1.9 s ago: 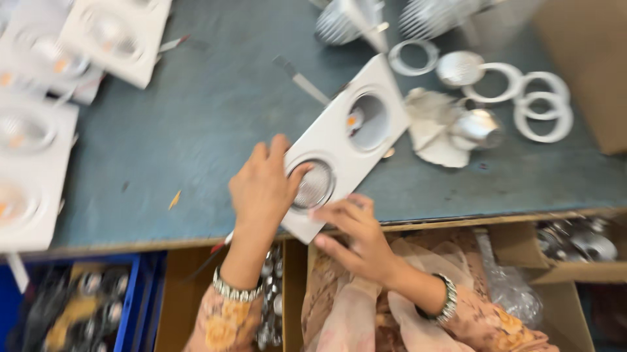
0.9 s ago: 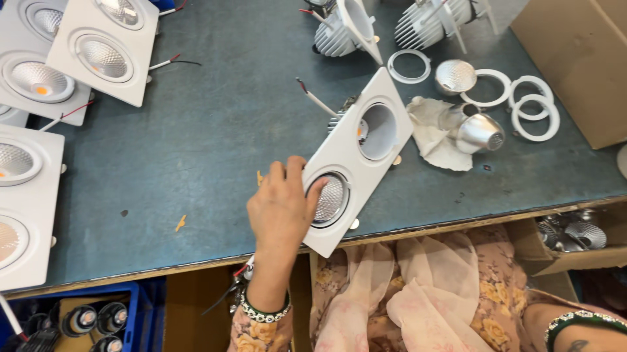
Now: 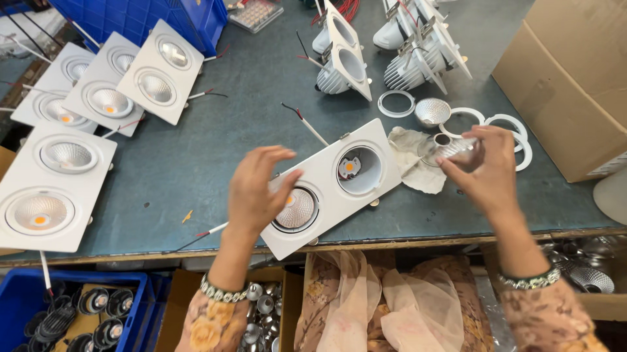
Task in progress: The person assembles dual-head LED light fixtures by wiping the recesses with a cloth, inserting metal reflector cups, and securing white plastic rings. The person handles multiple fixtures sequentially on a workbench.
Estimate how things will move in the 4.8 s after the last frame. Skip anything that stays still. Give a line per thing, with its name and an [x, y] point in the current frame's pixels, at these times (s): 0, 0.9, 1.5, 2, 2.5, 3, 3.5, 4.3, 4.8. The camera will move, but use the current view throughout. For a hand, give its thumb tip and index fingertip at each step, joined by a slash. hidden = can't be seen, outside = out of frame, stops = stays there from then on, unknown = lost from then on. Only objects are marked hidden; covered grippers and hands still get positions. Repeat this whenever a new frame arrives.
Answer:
metal reflector cup: [458, 152] [358, 170] [358, 173] [359, 172] [358, 172] [359, 175] [359, 175] [358, 174] [358, 170]
left hand: [306, 173]/[291, 151] [348, 177]/[336, 139] [348, 177]/[336, 141] [351, 165]/[336, 141] [353, 163]/[339, 142] [346, 186]/[338, 139] [346, 186]/[338, 141] [347, 178]/[339, 139] [349, 176]/[338, 141]
right hand: [437, 167]/[462, 139] [357, 194]/[370, 181] [357, 198]/[363, 180] [356, 200]/[359, 175] [357, 198]/[358, 174] [361, 201]/[355, 184] [356, 200]/[358, 190] [356, 201]/[361, 180] [357, 199]/[364, 184]

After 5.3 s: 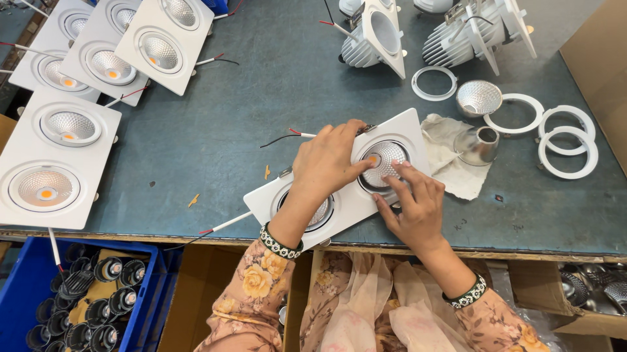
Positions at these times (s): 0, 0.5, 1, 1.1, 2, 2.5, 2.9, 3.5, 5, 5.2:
metal reflector cup: [383, 164] [386, 164] [391, 155] [392, 153] [382, 168] stops
white plastic ring: [567, 153] [567, 153] [567, 153] [567, 153] [567, 153] [570, 144] [415, 229] [385, 254] [278, 118] [371, 122]
left hand: [372, 165]/[361, 129] [377, 162]/[359, 134] [379, 163]/[356, 140] [380, 164]/[357, 141] [267, 192]/[249, 164] [273, 202]/[269, 186] [355, 247]/[359, 204] [368, 280]/[390, 218] [315, 142]/[273, 76] [373, 154]/[362, 78]
right hand: [377, 194]/[385, 178] [377, 197]/[382, 180] [376, 201]/[376, 184] [375, 203]/[375, 186] [541, 163]/[596, 138] [545, 145]/[593, 129] [465, 196]/[404, 204] [403, 207]/[377, 225] [375, 190]/[371, 182] [388, 183]/[394, 157]

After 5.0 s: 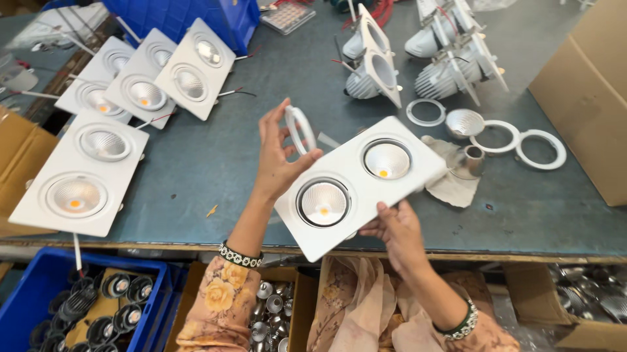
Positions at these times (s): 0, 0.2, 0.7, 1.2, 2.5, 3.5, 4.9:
white dual-head light fixture: [357, 184] [356, 193] [353, 193] [368, 202] [360, 191] [363, 191] [358, 165]
white plastic ring: [300, 132] [378, 136] [374, 144] [382, 153] [388, 146] [395, 154] [394, 125]
left hand: [327, 155]/[292, 101] [377, 168]/[366, 105] [384, 162]/[373, 123] [384, 175]/[375, 129] [383, 177]/[387, 136] [426, 137]/[403, 96] [406, 173]/[407, 138]
right hand: [379, 203]/[375, 197] [391, 195]/[395, 175] [358, 209]/[375, 184] [398, 221]/[394, 190] [386, 208]/[386, 188] [385, 206]/[385, 187] [391, 174]/[384, 157]

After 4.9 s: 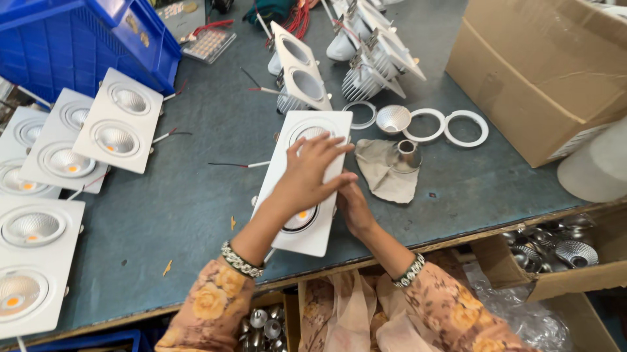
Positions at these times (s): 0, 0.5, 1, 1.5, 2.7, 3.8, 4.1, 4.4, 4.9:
white plastic ring: [424, 124] [425, 125] [402, 152] [317, 228] [284, 210] [281, 220] stops
left hand: [348, 179]/[342, 146] [334, 181]/[323, 148] [337, 216]/[319, 162] [337, 261]/[319, 190] [304, 231]/[276, 188] [272, 174]/[251, 139] [325, 182]/[286, 150] [317, 177]/[273, 133] [317, 179]/[274, 140]
right hand: [339, 181]/[330, 166] [438, 139]/[431, 124] [415, 172]/[415, 170] [345, 236]/[335, 232] [329, 198]/[321, 207] [329, 194]/[321, 204] [329, 194]/[321, 202] [331, 193]/[320, 202] [338, 189]/[325, 199]

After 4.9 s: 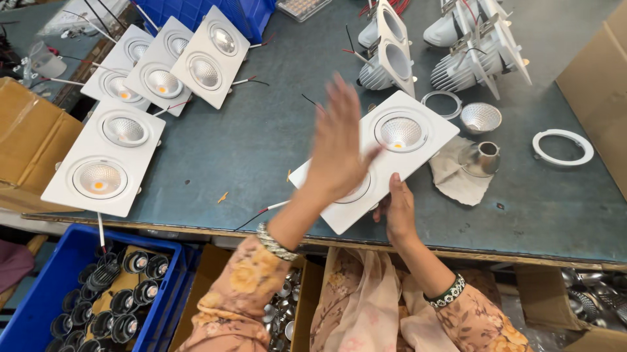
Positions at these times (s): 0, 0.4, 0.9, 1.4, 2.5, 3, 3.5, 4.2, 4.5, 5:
white dual-head light fixture: [374, 159] [374, 160] [387, 169] [236, 146] [163, 148] stops
white dual-head light fixture: [390, 47] [390, 47] [390, 47] [390, 47] [392, 46] [373, 82] [333, 165] [339, 160] [335, 164] [343, 163]
off-white wiping cloth: [458, 175] [458, 175] [458, 175] [458, 175] [458, 175] [458, 175] [458, 175] [476, 161] [468, 175] [352, 187]
left hand: [384, 158]/[352, 109] [350, 141]/[324, 110] [351, 168]/[344, 155] [216, 149]/[205, 138] [393, 85]/[375, 83] [357, 99]/[348, 113] [258, 191]/[274, 188] [287, 194]/[292, 196] [284, 198]/[288, 200] [297, 215]/[300, 179]
right hand: [397, 175]/[379, 182] [397, 176]/[380, 183] [407, 196]/[392, 205] [397, 208]/[390, 206] [367, 225]/[371, 222] [363, 226]/[366, 224] [388, 206]/[387, 206] [474, 148]/[471, 131] [490, 165]/[477, 153] [359, 216]/[357, 200]

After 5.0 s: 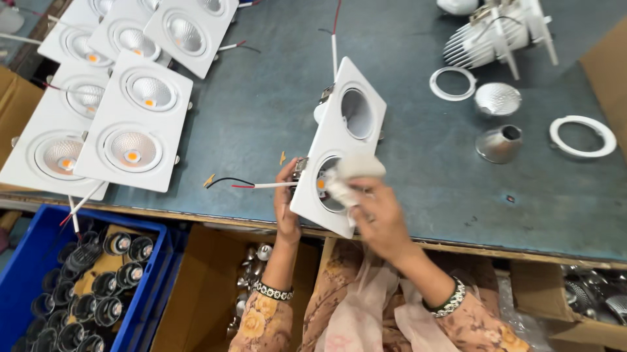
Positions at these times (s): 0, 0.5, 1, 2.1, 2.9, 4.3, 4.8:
white dual-head light fixture: [342, 147] [345, 147] [345, 148] [344, 148] [343, 146] [344, 150] [340, 159]
off-white wiping cloth: [353, 176] [356, 181] [354, 176] [359, 181] [352, 172] [444, 145] [366, 110]
left hand: [290, 204]/[294, 163] [309, 202]/[313, 169] [316, 197]/[313, 171] [314, 197]/[314, 172] [314, 197]/[312, 171] [311, 196]/[311, 171] [313, 200]/[304, 174]
right hand: [357, 206]/[356, 188] [331, 234]/[330, 192] [326, 244]/[331, 195] [317, 242]/[336, 182] [323, 237]/[333, 174] [453, 133]/[457, 128] [347, 138]/[342, 116]

